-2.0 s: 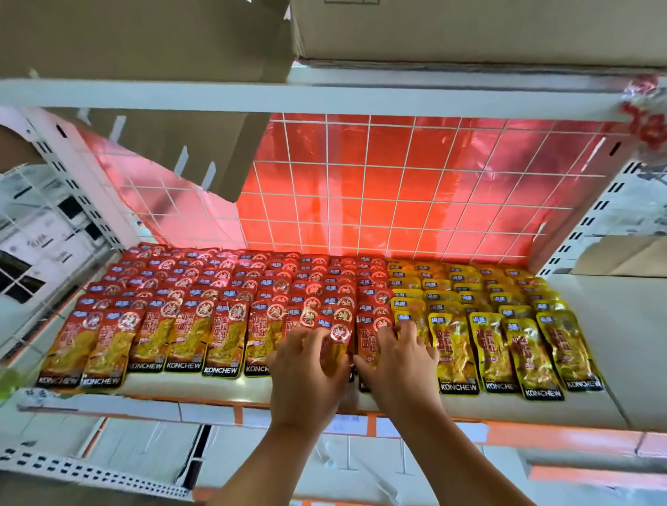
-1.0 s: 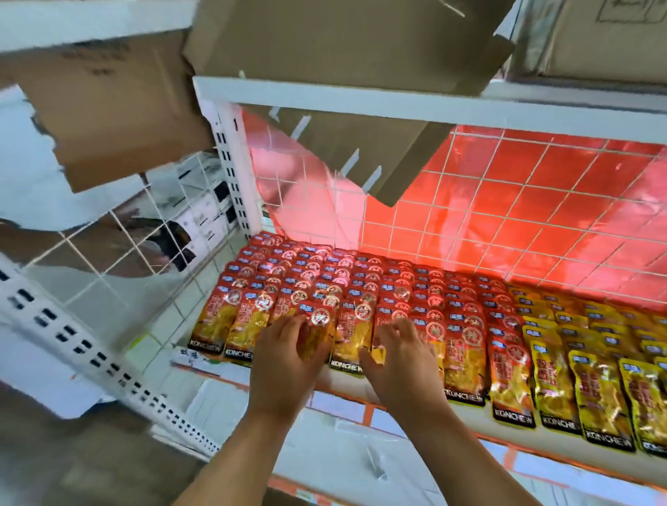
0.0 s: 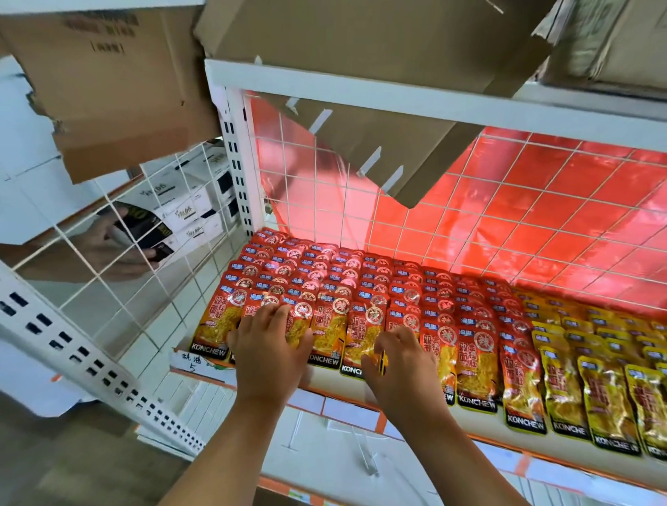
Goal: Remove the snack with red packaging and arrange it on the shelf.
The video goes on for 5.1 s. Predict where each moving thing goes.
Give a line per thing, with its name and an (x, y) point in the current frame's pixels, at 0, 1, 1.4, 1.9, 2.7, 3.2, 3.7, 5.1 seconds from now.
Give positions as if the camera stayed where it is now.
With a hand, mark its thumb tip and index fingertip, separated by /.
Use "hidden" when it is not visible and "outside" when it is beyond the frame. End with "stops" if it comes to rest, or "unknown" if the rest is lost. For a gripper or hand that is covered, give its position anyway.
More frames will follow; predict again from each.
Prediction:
left hand: (306, 330)/(283, 314) (601, 290)/(589, 251) unknown
right hand: (362, 358)/(373, 356) (663, 301)/(662, 289) unknown

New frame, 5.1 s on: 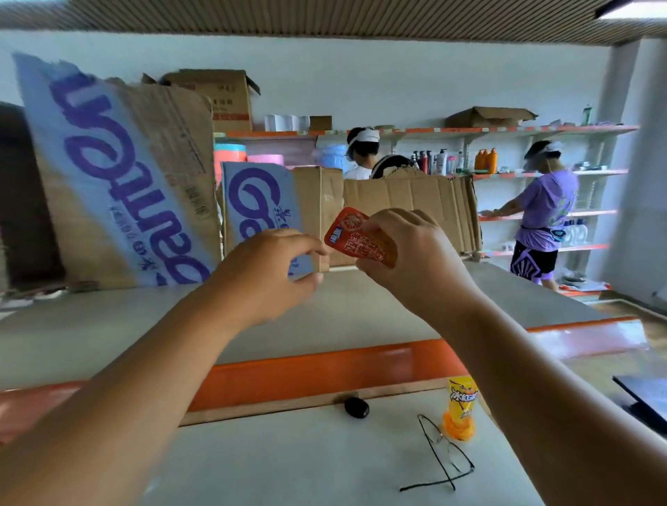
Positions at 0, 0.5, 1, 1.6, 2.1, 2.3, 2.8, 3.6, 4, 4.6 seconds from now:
red snack packet: (361, 238) (119, 256) outside outside outside outside outside outside outside outside
left hand: (321, 273)/(328, 249) outside unknown
right hand: (359, 261)/(365, 225) (71, 307)/(90, 255) outside outside outside outside outside outside outside outside

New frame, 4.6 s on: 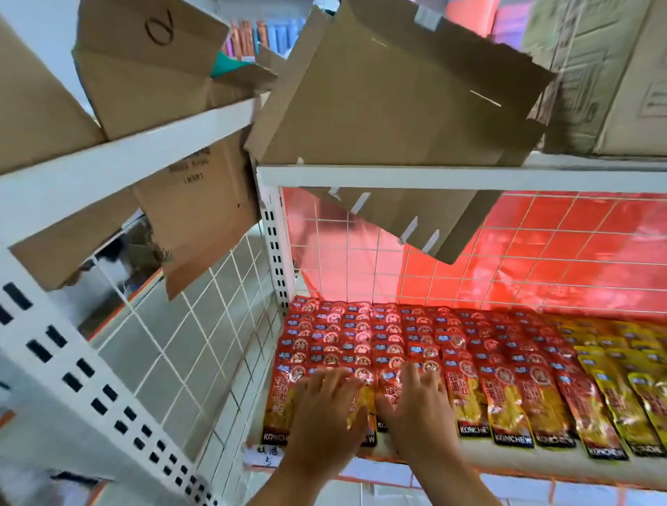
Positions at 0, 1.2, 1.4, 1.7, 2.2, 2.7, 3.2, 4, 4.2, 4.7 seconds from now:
red snack packet: (391, 391) (388, 406) stops
left hand: (364, 406)/(359, 385) (363, 407)/(359, 393) (363, 407)/(358, 394) (365, 407)/(359, 392) (395, 413)/(391, 393) (526, 427)/(518, 400) (568, 413)/(558, 382) (577, 414)/(558, 384) (578, 414)/(558, 384) outside
right hand: (375, 391)/(402, 372) (369, 398)/(398, 375) (369, 402)/(397, 379) (381, 404)/(399, 381) (437, 415)/(447, 392) (571, 430)/(572, 404) (604, 470)/(589, 410) (600, 459)/(587, 407) (601, 456)/(589, 407) outside

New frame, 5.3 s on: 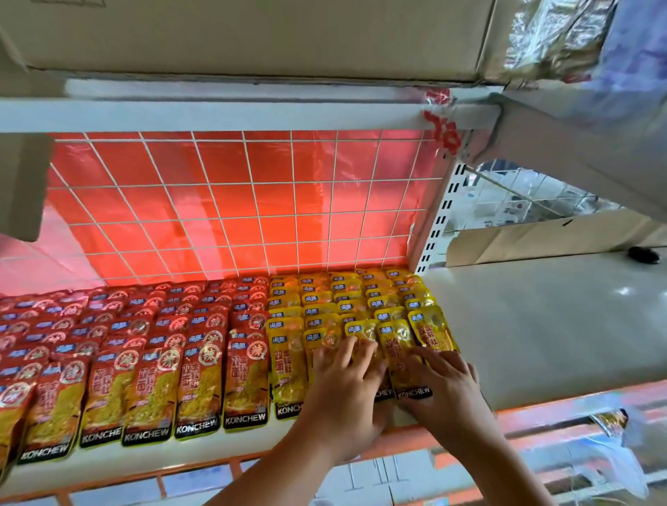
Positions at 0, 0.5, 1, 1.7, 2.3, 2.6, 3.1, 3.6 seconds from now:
left hand: (386, 416)/(376, 372) (384, 409)/(372, 372) (382, 411)/(373, 375) (380, 410)/(379, 374) (386, 413)/(384, 384) (384, 412)/(383, 382) (378, 410)/(375, 376) (350, 392)/(350, 359)
right hand: (399, 401)/(403, 358) (395, 391)/(404, 352) (398, 394)/(403, 353) (399, 383)/(410, 345) (396, 380)/(414, 345) (395, 381)/(417, 346) (397, 382)/(416, 345) (399, 376)/(412, 344)

